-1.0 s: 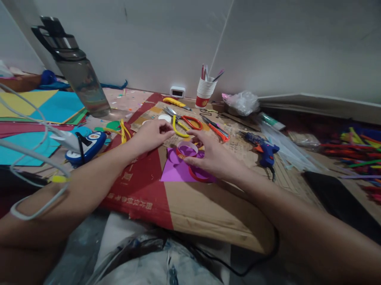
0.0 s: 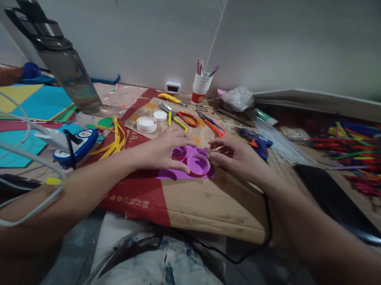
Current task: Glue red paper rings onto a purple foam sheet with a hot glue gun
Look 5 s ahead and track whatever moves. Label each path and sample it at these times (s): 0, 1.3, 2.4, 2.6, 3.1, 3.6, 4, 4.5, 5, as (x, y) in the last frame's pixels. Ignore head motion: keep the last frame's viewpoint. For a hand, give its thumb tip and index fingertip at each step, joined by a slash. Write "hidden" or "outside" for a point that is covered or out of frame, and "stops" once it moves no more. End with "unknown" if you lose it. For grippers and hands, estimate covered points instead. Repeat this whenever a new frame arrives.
purple foam sheet: (185, 165) (183, 163) (186, 166) (185, 167) (185, 169) (187, 171) (187, 171) (186, 171) (194, 163)
red paper ring: (180, 152) (179, 150) (179, 157) (179, 157) (178, 159) (181, 163) (180, 164) (179, 164) (188, 159)
red paper ring: (198, 165) (200, 162) (200, 162) (200, 162) (201, 163) (203, 164) (202, 164) (200, 164) (205, 154)
left hand: (191, 171)/(197, 148) (178, 172)/(188, 138) (189, 177)/(184, 142) (191, 176)/(182, 143) (177, 176)/(177, 152) (174, 174)/(174, 148) (172, 174)/(171, 155) (173, 176)/(174, 155) (176, 169)/(173, 151)
right hand: (207, 153)/(206, 145) (204, 174)/(200, 140) (214, 145)/(208, 141) (213, 147)/(208, 141) (210, 176)/(213, 164) (212, 174)/(214, 166) (211, 174)/(213, 162) (211, 173)/(211, 167) (220, 150)/(215, 155)

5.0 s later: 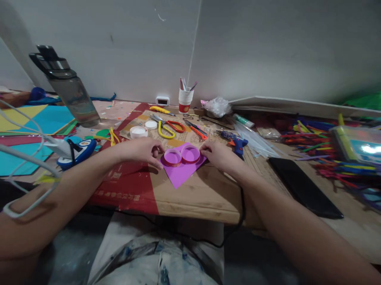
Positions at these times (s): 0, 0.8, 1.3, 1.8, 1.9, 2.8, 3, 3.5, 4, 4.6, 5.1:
purple foam sheet: (182, 164) (190, 161) stops
red paper ring: (173, 158) (180, 157) stops
red paper ring: (190, 155) (196, 148) (196, 149) (197, 149) (198, 149) (197, 146) (194, 149) (193, 148) (194, 150) (194, 146) (185, 133)
left hand: (164, 168)/(163, 154) (188, 135)/(187, 142) (189, 136)/(188, 144) (189, 136)/(187, 142) (189, 137)/(186, 142) (186, 137)/(181, 148) (186, 136)/(182, 146) (186, 136)/(182, 145) (185, 138)/(182, 145) (184, 135)/(181, 142) (147, 121)/(144, 115)
right hand: (203, 151)/(200, 156) (205, 140)/(201, 138) (198, 156)/(195, 139) (198, 157)/(195, 134) (198, 158)/(197, 133) (197, 153)/(198, 130) (195, 156)/(195, 132) (193, 156)/(193, 133) (192, 156)/(193, 134) (192, 151)/(194, 130) (183, 138)/(185, 121)

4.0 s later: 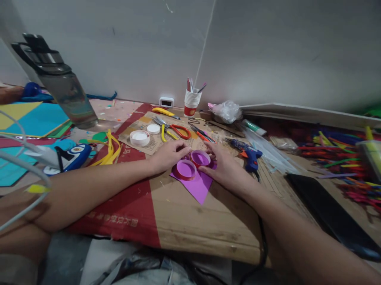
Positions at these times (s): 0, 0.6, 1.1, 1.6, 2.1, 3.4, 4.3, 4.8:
red paper ring: (201, 159) (201, 155) (192, 140) (190, 144) stops
red paper ring: hidden hidden hidden hidden (151, 140) (198, 139) (203, 160) (205, 160)
white paper ring: (140, 138) (140, 138) (140, 138) (141, 135) (146, 125) (143, 127) (151, 129) (145, 134)
left hand: (193, 147)/(189, 155) (191, 144)/(188, 151) (149, 126)/(146, 118) (143, 143)/(146, 132) (154, 135)/(150, 120) (147, 138)/(144, 124) (153, 140)/(151, 124) (153, 140)/(149, 122)
right hand: (199, 166)/(201, 142) (200, 162)/(202, 137) (190, 146)/(192, 126) (188, 144)/(192, 126) (176, 150)/(174, 140) (200, 148)/(195, 148) (208, 164)/(201, 163) (203, 169)/(198, 144)

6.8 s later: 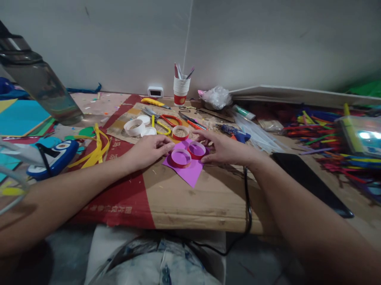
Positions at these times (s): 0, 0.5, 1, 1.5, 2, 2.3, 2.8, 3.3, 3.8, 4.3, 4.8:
purple foam sheet: (187, 164) (188, 165) (192, 169) stops
red paper ring: (180, 158) (180, 158) (180, 158) (187, 167) stops
left hand: (176, 144)/(172, 149) (177, 145)/(177, 146) (180, 151)/(178, 152) (186, 182)/(186, 156) (188, 179)/(187, 155) (189, 180)/(190, 157) (189, 178)/(190, 157) (187, 168)/(183, 155) (187, 181)/(189, 158) (178, 149)/(176, 150) (178, 153)/(178, 153)
right hand: (200, 161)/(189, 131) (203, 164)/(190, 132) (205, 165)/(190, 135) (201, 161)/(186, 136) (199, 161)/(186, 135) (199, 161)/(186, 133) (199, 159)/(187, 133) (196, 160)/(186, 132) (197, 160)/(185, 132) (200, 159)/(192, 129) (195, 174)/(179, 138)

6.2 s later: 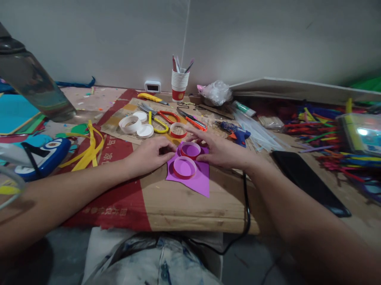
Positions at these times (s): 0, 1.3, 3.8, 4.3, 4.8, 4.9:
right hand: (196, 158)/(181, 126) (194, 170)/(176, 138) unknown

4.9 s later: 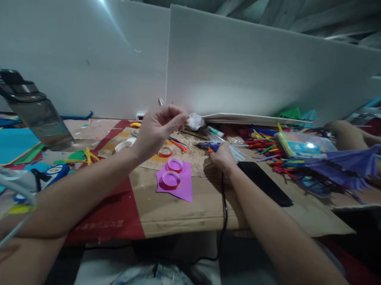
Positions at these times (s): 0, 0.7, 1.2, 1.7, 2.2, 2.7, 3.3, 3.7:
red paper ring: (171, 180) (171, 180) (171, 180) (171, 180) (171, 182) (168, 182) (163, 193) (163, 193)
blue hot glue gun: (214, 146) (224, 136) (220, 137) (216, 138) (216, 137) (216, 137) (214, 138) (210, 138)
left hand: (190, 114)/(189, 120) (174, 165)/(171, 159) (184, 170)/(174, 158) (177, 165)/(172, 154) (178, 179)/(171, 165) (174, 185)/(174, 172) (181, 178)/(175, 156) (181, 175)/(175, 160)

